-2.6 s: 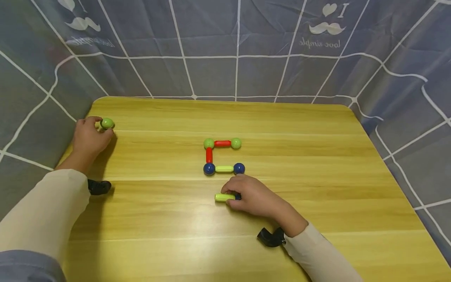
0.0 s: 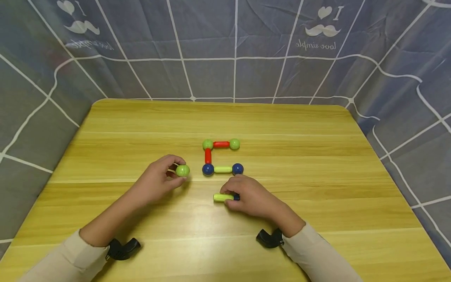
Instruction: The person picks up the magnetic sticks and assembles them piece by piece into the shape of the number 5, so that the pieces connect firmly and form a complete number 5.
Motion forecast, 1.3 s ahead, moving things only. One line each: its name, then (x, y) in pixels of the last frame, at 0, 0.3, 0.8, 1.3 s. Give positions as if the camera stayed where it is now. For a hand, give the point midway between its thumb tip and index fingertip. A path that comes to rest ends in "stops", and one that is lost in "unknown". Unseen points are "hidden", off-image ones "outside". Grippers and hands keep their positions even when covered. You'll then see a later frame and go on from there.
green magnetic ball: (183, 171) (198, 185) (206, 196) (206, 199)
left hand: (183, 173) (197, 188) (206, 199) (207, 202)

